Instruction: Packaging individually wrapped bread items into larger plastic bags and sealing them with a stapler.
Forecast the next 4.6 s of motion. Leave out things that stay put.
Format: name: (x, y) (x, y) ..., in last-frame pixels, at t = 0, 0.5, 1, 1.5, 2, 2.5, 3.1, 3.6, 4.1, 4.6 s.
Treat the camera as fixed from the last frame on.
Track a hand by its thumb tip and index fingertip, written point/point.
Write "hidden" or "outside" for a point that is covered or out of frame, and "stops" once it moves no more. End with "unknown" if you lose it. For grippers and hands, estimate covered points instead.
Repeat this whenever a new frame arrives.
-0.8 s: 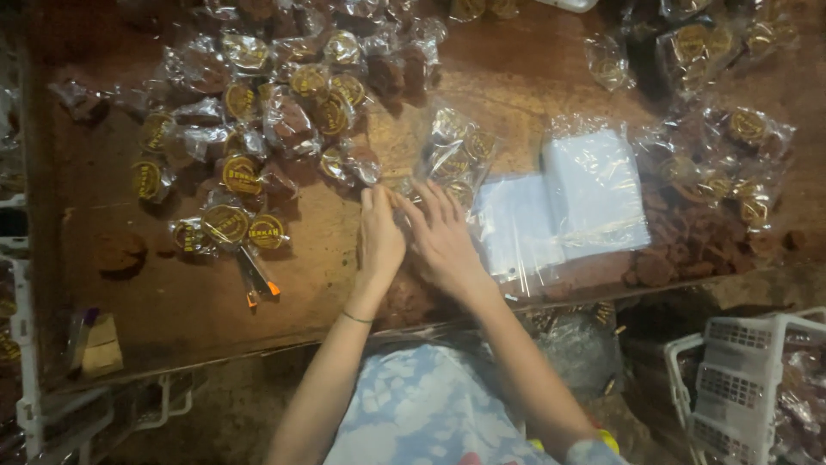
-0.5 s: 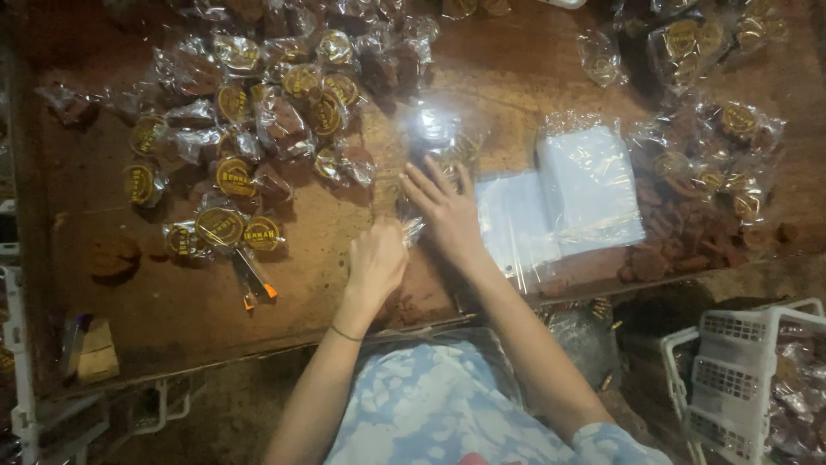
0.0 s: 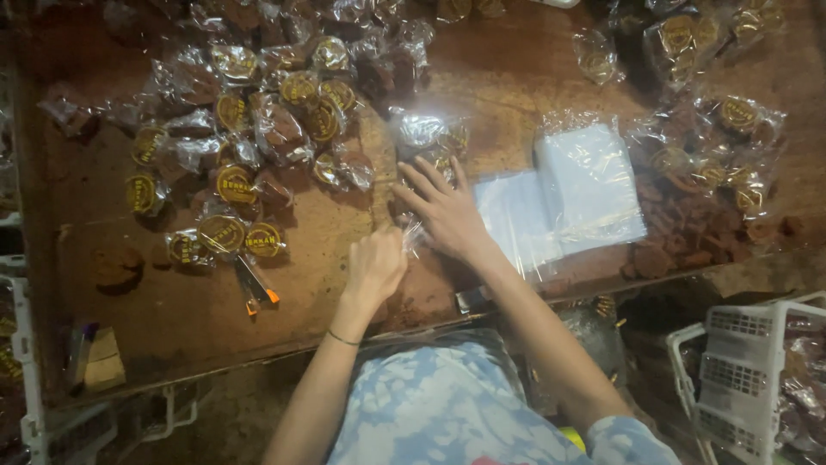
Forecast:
clear plastic bag of wrapped breads: (429, 161) (436, 169) (448, 160) (437, 177) (442, 223) (439, 231) (449, 231) (449, 230) (446, 233) (441, 255)
left hand: (398, 245)/(396, 249) (430, 225)/(447, 204) (464, 185)/(463, 185) (388, 224)/(390, 213) (428, 202)/(419, 195) (429, 193)/(426, 200) (445, 229)/(434, 234) (445, 225)/(444, 232) (443, 227)/(449, 216) (440, 240)/(442, 238)
right hand: (413, 211)/(390, 188) (462, 251)/(477, 227) (448, 254)/(450, 265) (445, 198)/(432, 186) (472, 180)/(461, 181) (458, 234)/(453, 222) (483, 176)/(530, 128) (435, 244)/(453, 220) (455, 223)/(454, 245) (450, 246)/(456, 260)

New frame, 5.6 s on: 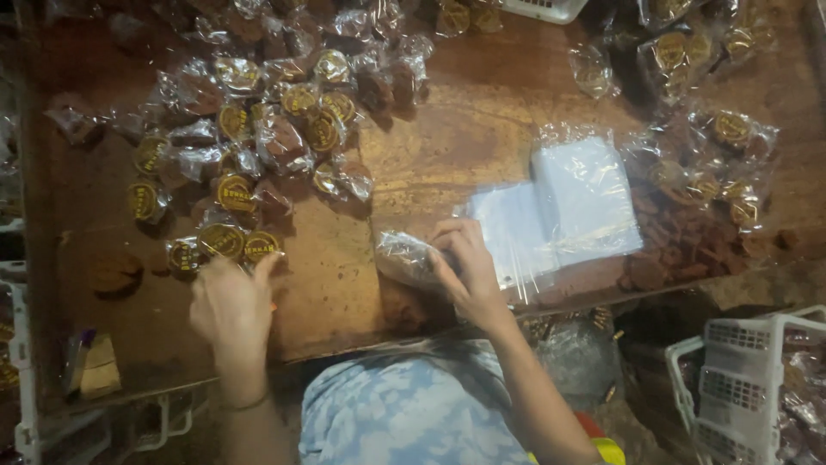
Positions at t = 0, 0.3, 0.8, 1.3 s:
clear plastic bag of wrapped breads: (410, 258) (386, 262) (380, 266) (383, 259)
orange and metal stapler: (262, 282) (263, 280) (348, 248) (354, 243)
left hand: (285, 259)/(240, 274) (284, 275)/(243, 267) (330, 216)/(353, 245) (339, 207)/(347, 217)
right hand: (429, 255)/(433, 258) (399, 263)/(404, 263) (385, 262)/(391, 260) (378, 266)/(388, 260)

